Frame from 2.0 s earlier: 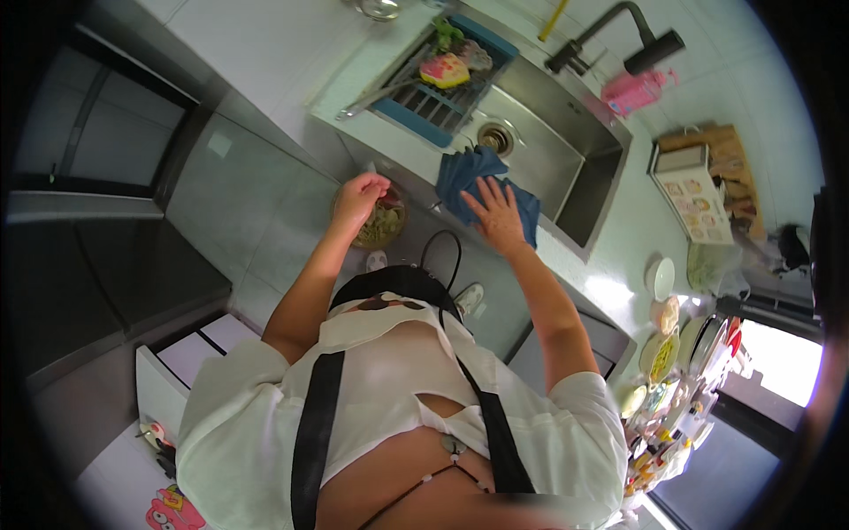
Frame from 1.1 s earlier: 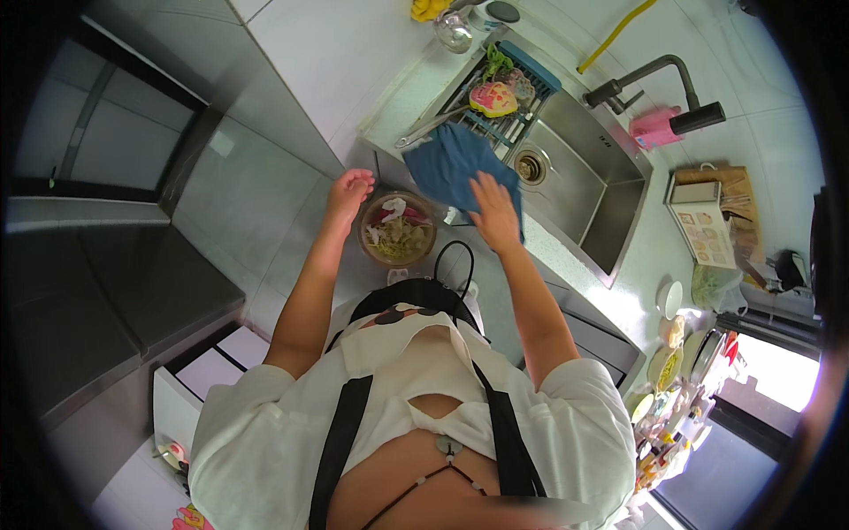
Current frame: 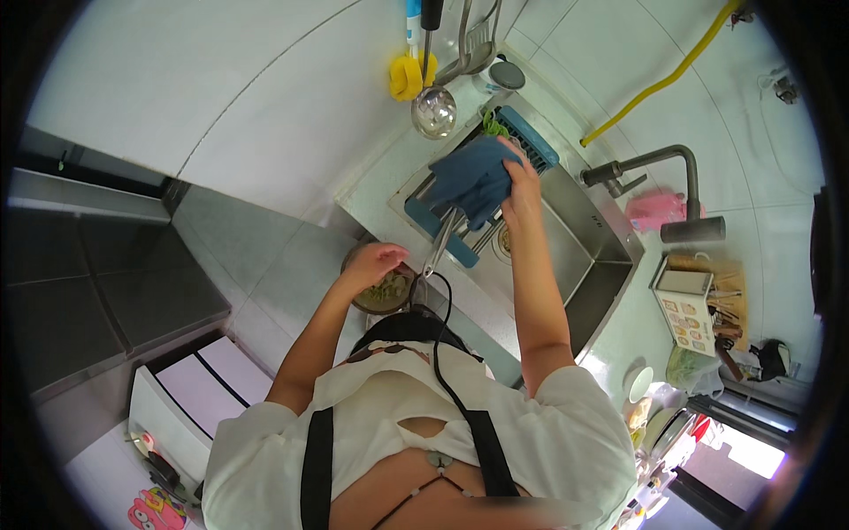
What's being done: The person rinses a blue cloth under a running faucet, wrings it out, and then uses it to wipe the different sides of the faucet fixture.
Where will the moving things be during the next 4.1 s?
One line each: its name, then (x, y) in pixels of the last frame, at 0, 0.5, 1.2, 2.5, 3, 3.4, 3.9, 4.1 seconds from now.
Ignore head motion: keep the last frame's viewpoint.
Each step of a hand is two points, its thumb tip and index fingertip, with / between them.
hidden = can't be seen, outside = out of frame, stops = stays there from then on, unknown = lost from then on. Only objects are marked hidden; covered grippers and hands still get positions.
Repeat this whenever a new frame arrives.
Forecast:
blue cloth: (474, 178) (442, 143) (371, 201) (365, 228) (541, 283) (556, 197) (525, 123) (517, 125)
left hand: (400, 259)/(406, 256) (347, 242)/(353, 237) (317, 253)/(325, 247) (308, 259)/(317, 254) (377, 236)/(386, 231) (440, 170)/(443, 165) (454, 166)/(457, 160) (462, 173)/(466, 168)
right hand: (506, 162)/(502, 139) (442, 134)/(449, 109) (368, 222)/(363, 202) (382, 228)/(373, 210) (559, 282)/(564, 255) (566, 195)/(574, 177) (500, 118)/(517, 103) (511, 122)/(518, 105)

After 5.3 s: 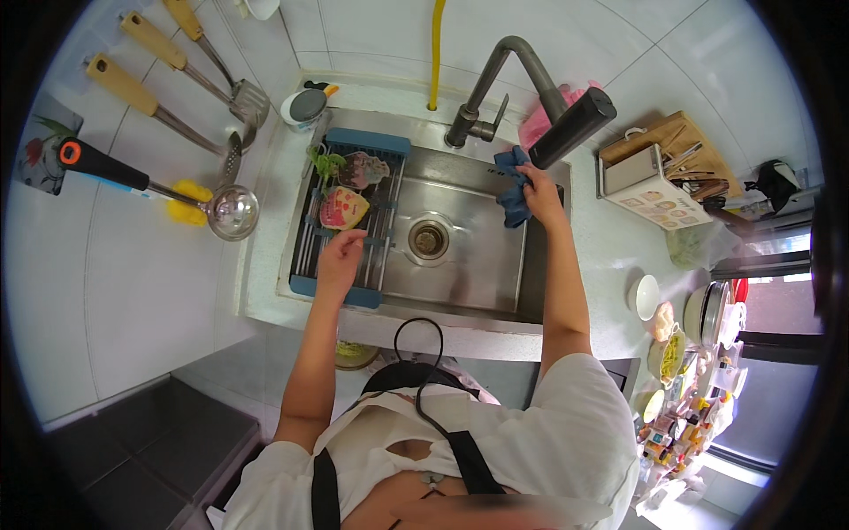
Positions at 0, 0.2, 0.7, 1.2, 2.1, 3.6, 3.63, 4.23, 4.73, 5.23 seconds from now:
blue cloth: (513, 185) (514, 171) (483, 161) (485, 177) (594, 159) (562, 128) (560, 122) (563, 139) (553, 141) (551, 129)
left hand: (359, 241)/(362, 234) (367, 237)/(371, 228) (363, 247)/(366, 238) (370, 252)/(373, 244) (371, 255)/(375, 246) (436, 229)/(440, 214) (445, 217)/(449, 201) (501, 99)/(547, 72) (522, 91)/(570, 80) (525, 92)/(570, 82)
right hand: (526, 184)/(520, 167) (532, 160)/(536, 145) (475, 155)/(481, 138) (506, 164)/(502, 154) (639, 157)/(625, 130) (540, 109)/(599, 90) (539, 110)/(597, 89) (556, 148)/(591, 121) (532, 139)/(580, 129) (529, 129)/(588, 122)

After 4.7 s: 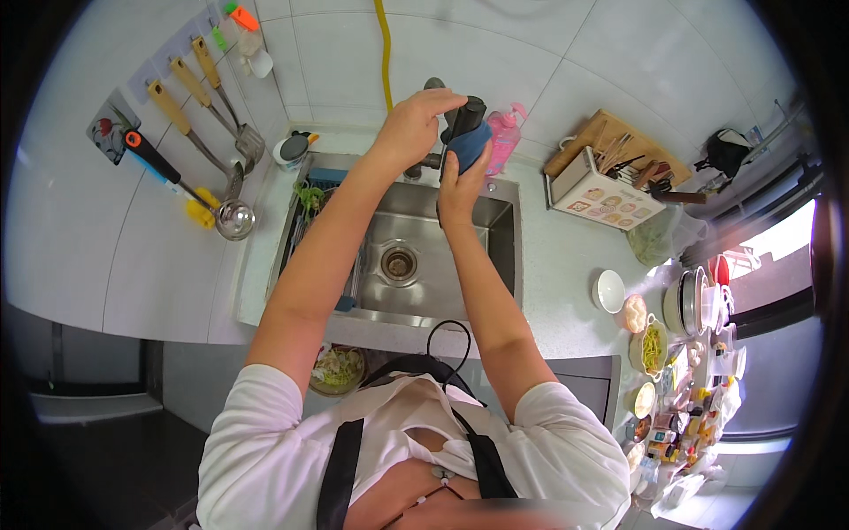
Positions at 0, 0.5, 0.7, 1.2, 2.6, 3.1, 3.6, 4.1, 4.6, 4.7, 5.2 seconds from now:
blue cloth: (467, 148) (466, 141) (465, 143) (461, 168) (476, 128) (469, 80) (468, 115) (441, 131) (448, 122) (447, 116) (440, 90)
left hand: (427, 112)/(460, 97) (431, 113)/(462, 99) (433, 113)/(461, 99) (440, 120)/(466, 102) (417, 121)/(427, 102) (395, 96)/(397, 85) (453, 104)/(453, 92) (441, 106)/(447, 94) (465, 96)/(463, 87) (462, 87)/(460, 81) (427, 92)/(420, 80)
right hand: (450, 149)/(489, 136) (448, 143)/(495, 130) (445, 147)/(493, 130) (477, 152)/(478, 142) (492, 83)/(495, 99) (484, 49)/(481, 64) (506, 116)/(488, 119) (464, 147)/(488, 136) (471, 143)/(492, 136) (473, 142)/(493, 135) (457, 141)/(480, 137)

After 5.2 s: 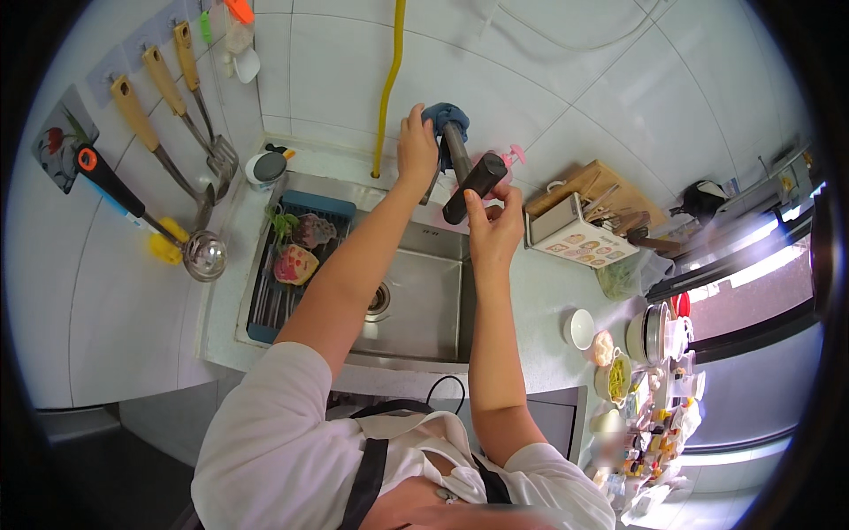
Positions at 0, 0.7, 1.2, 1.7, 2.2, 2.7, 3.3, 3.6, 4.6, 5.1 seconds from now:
blue cloth: (443, 125) (405, 151) (407, 183) (376, 212) (393, 234) (419, 149) (410, 184) (405, 192) (394, 205) (391, 202)
left hand: (429, 124)/(422, 109) (436, 124)/(429, 105) (405, 170)/(401, 160) (386, 221)/(382, 211) (404, 209)/(414, 200) (398, 148)/(401, 131) (394, 191)/(394, 176) (389, 209)/(390, 191) (389, 202)/(380, 193) (388, 204)/(389, 188)
right hand: (468, 193)/(490, 190) (468, 199)/(487, 195) (458, 200)/(475, 197) (475, 237)/(472, 237) (411, 230)/(416, 221) (444, 170)/(441, 164) (414, 198)/(421, 180) (415, 203)/(419, 187) (416, 215)/(414, 209) (402, 209)/(404, 204)

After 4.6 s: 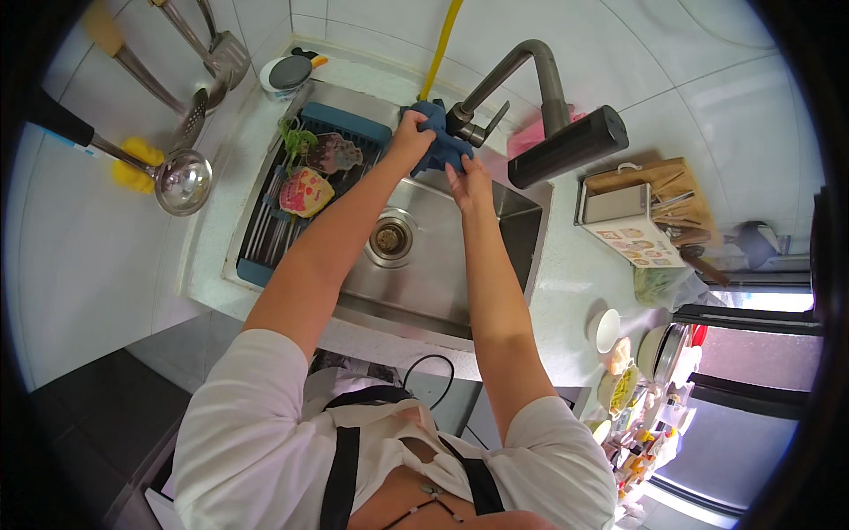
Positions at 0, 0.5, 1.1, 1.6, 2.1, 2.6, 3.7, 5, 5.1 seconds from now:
blue cloth: (439, 139) (436, 134) (431, 138) (460, 118) (486, 114) (478, 126) (470, 132) (481, 154) (479, 152)
left hand: (434, 134)/(425, 122) (431, 136)/(436, 117) (418, 154)/(423, 135) (465, 127)/(450, 103) (473, 118)/(464, 92) (462, 129)/(454, 95) (462, 151)/(456, 146) stops
right hand: (464, 156)/(462, 148) (448, 145)/(450, 140) (446, 168)/(448, 157) (489, 144)/(496, 137) (490, 116)/(513, 107) (483, 132)/(493, 125) (501, 123)/(514, 119) (511, 132)/(511, 122) (509, 126)/(508, 114)

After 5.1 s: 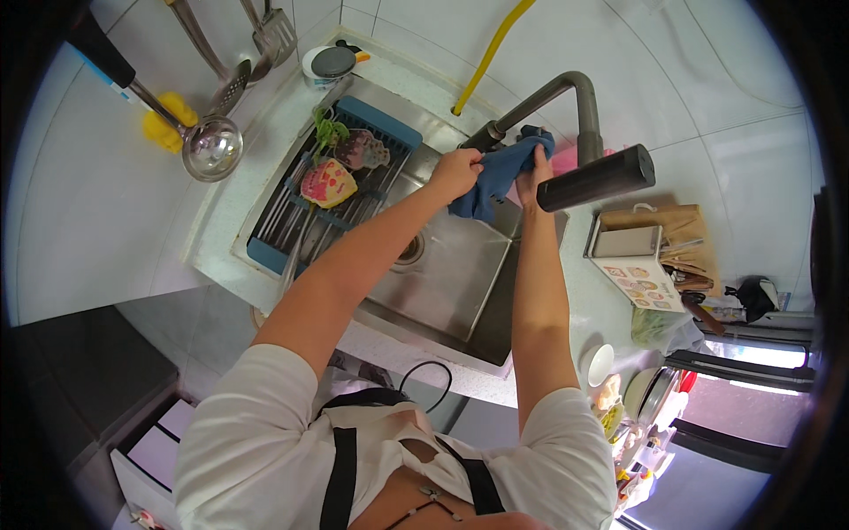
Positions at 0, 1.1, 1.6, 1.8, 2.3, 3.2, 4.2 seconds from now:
blue cloth: (501, 171) (495, 164) (496, 159) (483, 173) (474, 188) (477, 152) (504, 144)
left hand: (480, 168)/(478, 163) (468, 169)/(465, 164) (471, 168)/(468, 163) (459, 173)/(455, 168) (458, 181)/(455, 177) (460, 138)/(457, 133) (499, 146)/(488, 108)
right hand: (533, 150)/(534, 139) (516, 145)/(519, 138) (520, 133)/(528, 136) (510, 148)/(516, 149) (504, 160)/(513, 161) (508, 138)/(519, 158) (521, 160)/(538, 155)

